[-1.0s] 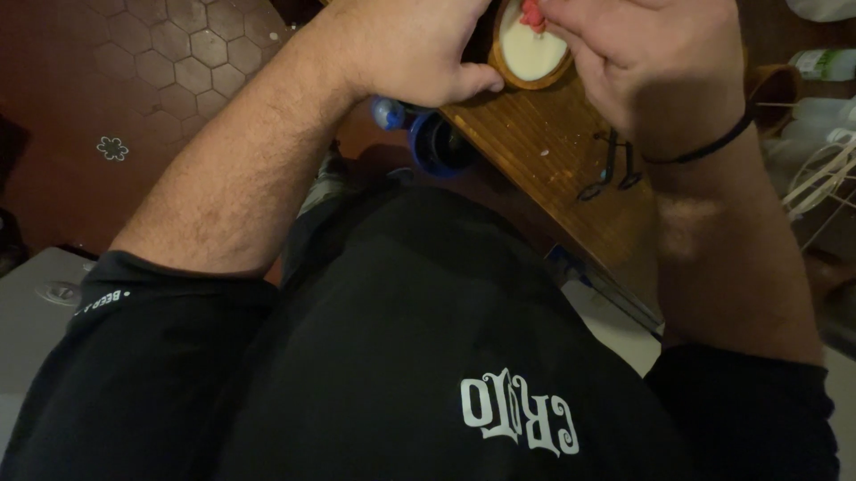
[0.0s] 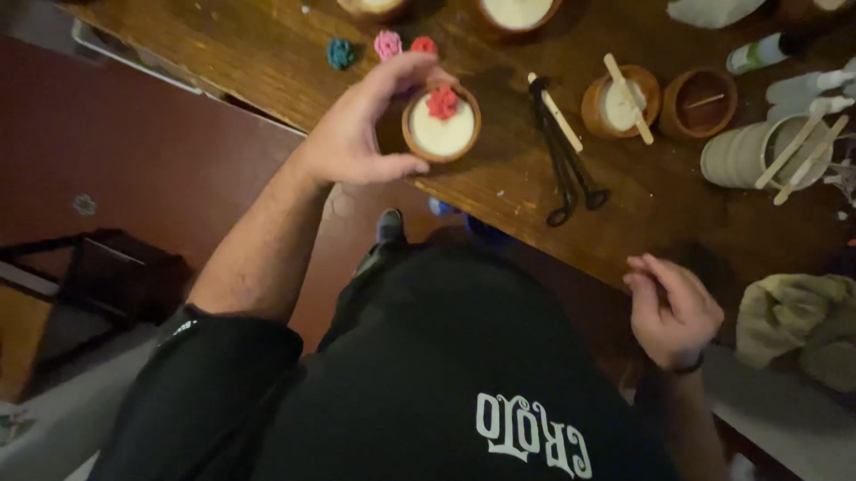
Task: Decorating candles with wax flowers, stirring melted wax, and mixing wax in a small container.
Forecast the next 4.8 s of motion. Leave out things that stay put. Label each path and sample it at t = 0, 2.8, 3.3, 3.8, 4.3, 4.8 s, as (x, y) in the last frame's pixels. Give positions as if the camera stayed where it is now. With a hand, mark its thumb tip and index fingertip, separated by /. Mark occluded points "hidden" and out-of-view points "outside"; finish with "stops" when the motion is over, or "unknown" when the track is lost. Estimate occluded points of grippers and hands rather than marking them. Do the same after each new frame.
right hand: (640, 266)/(642, 255) (649, 270)/(668, 251) (643, 362)/(637, 344) (628, 474)/(615, 466) outside (710, 446)/(707, 433)

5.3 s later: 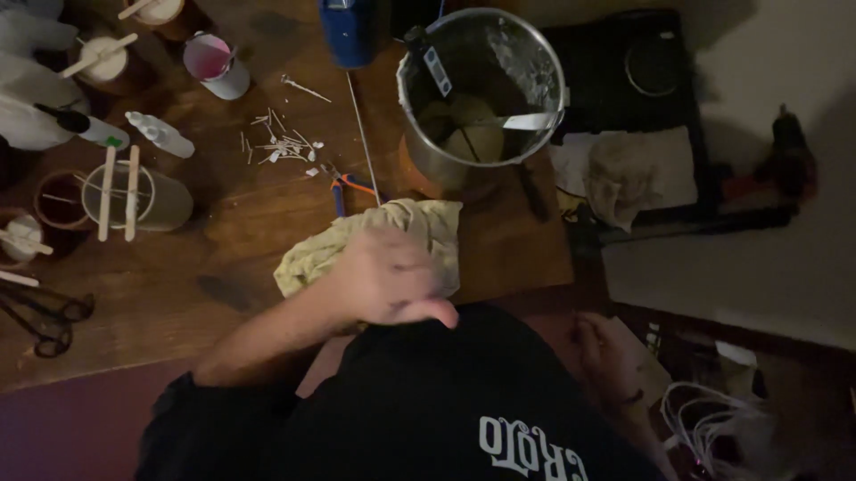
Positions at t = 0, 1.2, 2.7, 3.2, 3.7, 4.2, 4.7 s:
digital probe thermometer: (436, 72) (435, 75) (425, 102) (407, 86) (410, 90) (413, 80) (415, 82)
metal spoon: (508, 123) (508, 123) (498, 71) (492, 94) (497, 96) (499, 92) (506, 89)
left hand: (454, 320)/(428, 288) (430, 49)/(396, 14) (421, 87)/(415, 66) (389, 63)/(402, 35) (390, 63)/(408, 38) (374, 62)/(407, 37) (373, 67)/(410, 37)
right hand: (586, 323)/(576, 320) (559, 175)/(553, 109) (509, 50)/(496, 44) (515, 66)/(494, 67) (520, 67)/(499, 76) (517, 64)/(502, 71) (523, 53)/(508, 66)

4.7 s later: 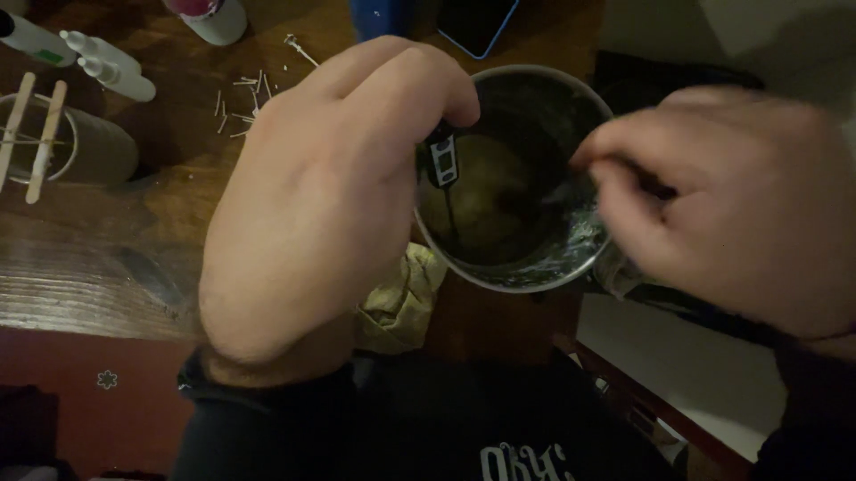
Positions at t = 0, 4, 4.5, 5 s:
left hand: (388, 134)/(454, 112) (569, 116)/(554, 79) (590, 135)/(558, 88) (543, 126)/(543, 76)

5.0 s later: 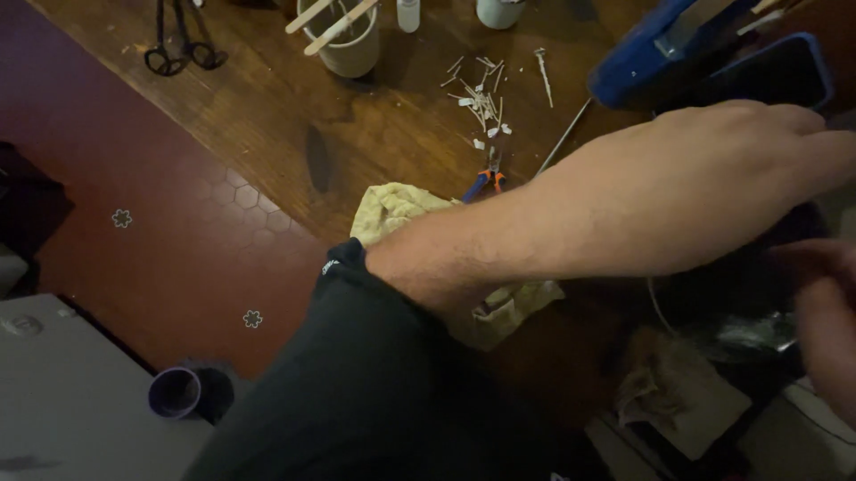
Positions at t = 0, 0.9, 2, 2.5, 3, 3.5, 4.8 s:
left hand: (797, 224)/(830, 188) (783, 226)/(797, 205) (782, 218)/(797, 210) (788, 221)/(794, 207) (791, 220)/(796, 208) (781, 220)/(796, 205) (764, 213)/(773, 200)
right hand: (812, 267)/(784, 257) (801, 276)/(775, 252) (827, 298)/(810, 274) (831, 280)/(811, 265) (822, 280)/(796, 257) (808, 282)/(779, 250) (818, 283)/(795, 265)

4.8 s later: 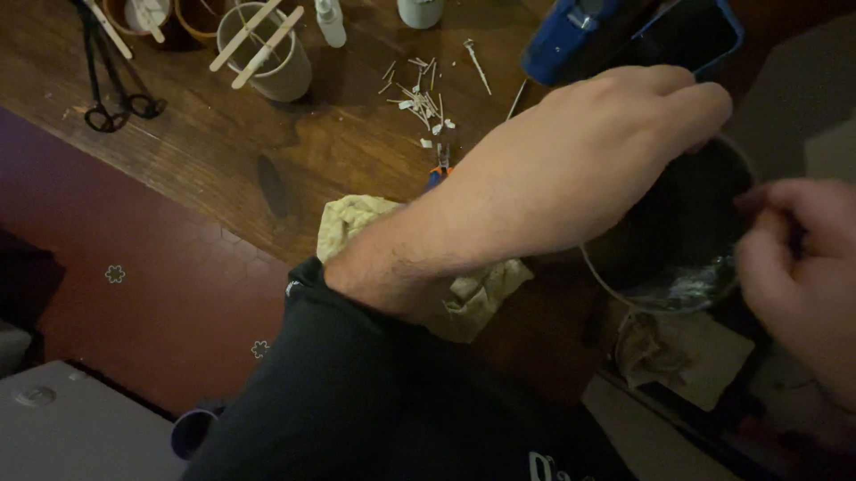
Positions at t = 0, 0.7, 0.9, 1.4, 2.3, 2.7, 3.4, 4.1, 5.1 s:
metal spoon: hidden (674, 248) (685, 202) hidden hidden (682, 215) (675, 231) stops
left hand: (675, 162)/(680, 149) (603, 139)/(658, 135) (609, 142)/(660, 141) (612, 136)/(662, 138) (613, 126)/(659, 132) (607, 107)/(657, 119) outside/(534, 32) (672, 97)/(712, 3) (678, 67)/outside
right hand: (766, 218)/(743, 205) (718, 235)/(688, 231) (736, 208)/(706, 204) (728, 214)/(700, 202) (750, 204)/(734, 192) (714, 213)/(756, 199) (602, 372)/(591, 355) (565, 375)/(562, 356) (574, 387)/(571, 366)

